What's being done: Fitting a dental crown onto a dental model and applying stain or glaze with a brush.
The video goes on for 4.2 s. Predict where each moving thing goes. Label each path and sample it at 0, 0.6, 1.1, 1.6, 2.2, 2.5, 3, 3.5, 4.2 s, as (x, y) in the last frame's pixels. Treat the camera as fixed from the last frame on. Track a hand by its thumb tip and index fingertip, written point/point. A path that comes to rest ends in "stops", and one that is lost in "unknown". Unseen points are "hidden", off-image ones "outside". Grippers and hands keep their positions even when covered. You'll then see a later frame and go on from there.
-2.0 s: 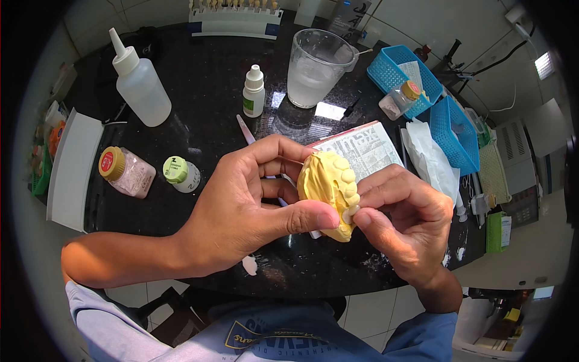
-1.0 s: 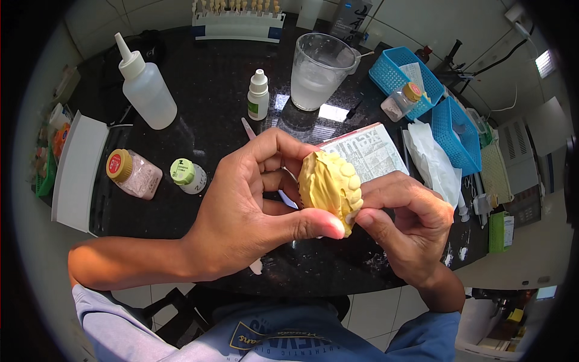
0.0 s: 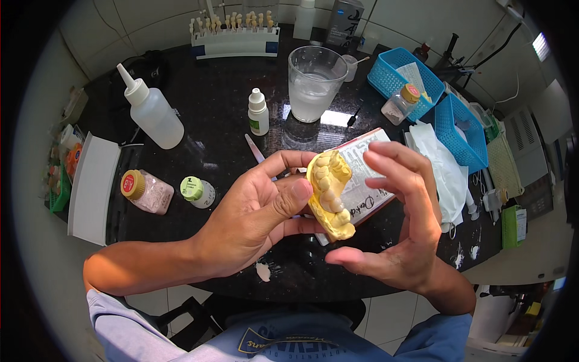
yellow dental model: (329, 195) (346, 196) (342, 212) (355, 191) (335, 200) (332, 209) (330, 208) (337, 201) (329, 208)
ivory dental crown piece: (332, 201) (319, 200) (322, 212) (335, 202) (350, 218) (358, 228) (355, 228) (345, 212) (329, 221)
left hand: (306, 176)/(327, 163) (316, 187)/(334, 180) (320, 202)/(345, 190) (305, 173)/(332, 169) (328, 217)/(336, 155) (338, 247)/(322, 158) (338, 248)/(315, 159) (324, 197)/(330, 162) (335, 252)/(339, 173)
right hand: (331, 251)/(367, 160) (330, 235)/(373, 147) (327, 244)/(365, 166) (341, 243)/(385, 145) (363, 263)/(373, 147) (373, 221)/(372, 203) (363, 231)/(361, 217) (354, 229)/(358, 206) (350, 215)/(369, 190)

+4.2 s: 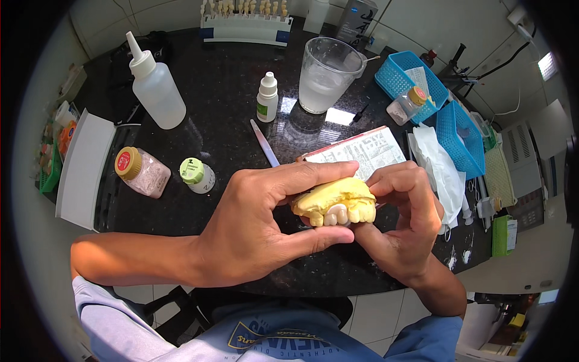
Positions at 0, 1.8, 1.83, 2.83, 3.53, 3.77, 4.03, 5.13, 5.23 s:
yellow dental model: (335, 201) (216, 248) (211, 248) (229, 243) (209, 240) (230, 243) (234, 238) (255, 238) (255, 241)
crumpled white tissue: (439, 167) (439, 167) (439, 167) (439, 167) (472, 123) (458, 141) (450, 142) stops
left hand: (340, 246)/(347, 166) (220, 258)/(192, 207) (216, 258)/(185, 207) (240, 252)/(201, 205) (218, 247)/(187, 202) (261, 271)/(201, 212) (263, 268)/(204, 215) (277, 256)/(236, 220) (280, 263)/(240, 223)
right hand: (354, 210)/(376, 185) (525, 223)/(522, 218) (524, 225)/(521, 220) (460, 182)/(469, 167) (505, 136)/(507, 125) (472, 192)/(476, 184) (515, 234)/(515, 230) (491, 161)/(491, 158) (479, 153)/(478, 148)

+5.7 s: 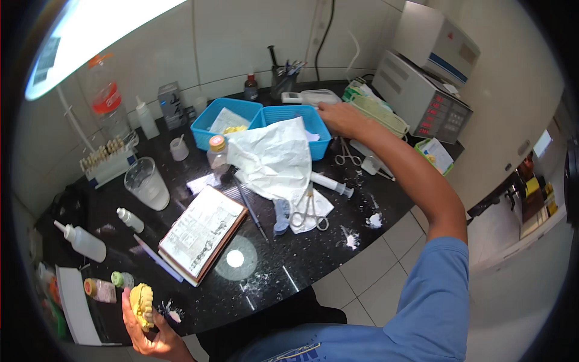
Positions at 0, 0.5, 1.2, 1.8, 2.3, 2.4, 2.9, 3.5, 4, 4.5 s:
yellow dental model: (142, 305) (155, 301) (170, 315) (174, 316) (176, 314) (176, 314) (176, 314) (177, 314) (176, 314) (174, 319)
ivory dental crown piece: hidden (163, 311) (177, 326) (181, 328) (182, 325) (182, 325) (182, 326) (183, 326) (183, 326) (179, 331)
silver craft knife: hidden (408, 94) (208, 340) (206, 336) (209, 334) (209, 333) (208, 333) (208, 333) (208, 333) (204, 337)
left hand: (146, 309)/(123, 295) (165, 303)/(135, 288) (179, 316)/(148, 301) (185, 317)/(152, 302) (188, 316)/(154, 299) (188, 317)/(154, 300) (190, 317)/(155, 301) (191, 316)/(155, 301) (190, 316)/(155, 300) (187, 321)/(155, 301)
right hand: (324, 121)/(321, 116) (408, 58)/(399, 60) (210, 342)/(194, 332) (202, 338)/(187, 325) (201, 333)/(189, 322) (201, 333)/(189, 322) (201, 333)/(190, 322) (201, 332)/(188, 322) (202, 334)/(188, 322) (198, 336)/(187, 324)

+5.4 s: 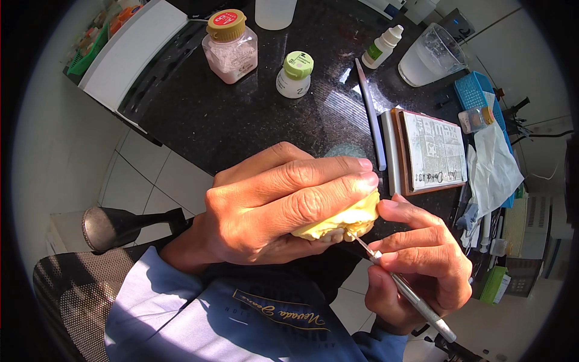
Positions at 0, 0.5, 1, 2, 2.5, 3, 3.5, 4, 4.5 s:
left hand: (341, 223)/(365, 176) (340, 221)/(365, 177) (342, 224)/(366, 177) (336, 235)/(365, 182) (333, 234)/(364, 182) (339, 226)/(365, 179) (338, 224)/(366, 180) (343, 228)/(365, 181) (343, 232)/(364, 180)

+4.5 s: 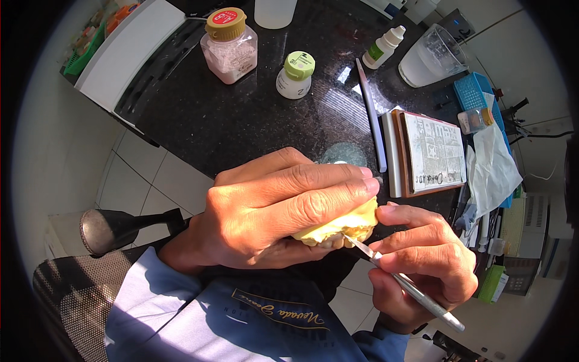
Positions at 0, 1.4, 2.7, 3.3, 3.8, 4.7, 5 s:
yellow dental model: (342, 224) (331, 236) (339, 209) (340, 207) (346, 209) (378, 132) (377, 133)
ivory dental crown piece: (332, 243) (326, 252) (337, 228) (339, 224) (342, 229) (390, 158) (399, 165)
silver craft knife: (406, 284) (416, 271) (409, 288) (391, 290) (415, 250) (516, 196) (483, 189)
left hand: (343, 234)/(365, 183) (324, 258)/(363, 205) (341, 227)/(358, 165) (348, 218)/(356, 161) (353, 223)/(360, 153) (389, 157)/(375, 89) (392, 179)/(357, 76)
right hand: (368, 273)/(394, 257) (371, 280)/(393, 251) (382, 294)/(413, 262) (349, 271)/(382, 257) (360, 237)/(408, 187) (492, 141)/(474, 115) (428, 171)/(430, 147)

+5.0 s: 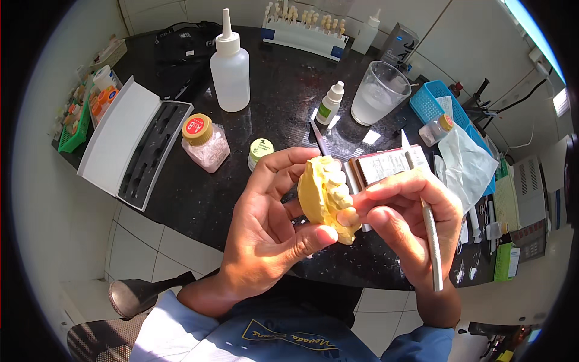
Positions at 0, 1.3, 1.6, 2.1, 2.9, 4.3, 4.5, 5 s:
yellow dental model: (326, 197) hidden hidden (329, 201) (329, 201) (322, 199) (307, 197) (331, 257)
ivory dental crown piece: (347, 216) (352, 220) (352, 220) (352, 220) (352, 220) (342, 217) (336, 217) (354, 252)
silver craft knife: (426, 213) (417, 218) (418, 217) (418, 217) (419, 216) (416, 220) (423, 215) (421, 227)
right hand: (373, 214)/(371, 195) (359, 228)/(367, 213) (360, 226)/(368, 214) unknown

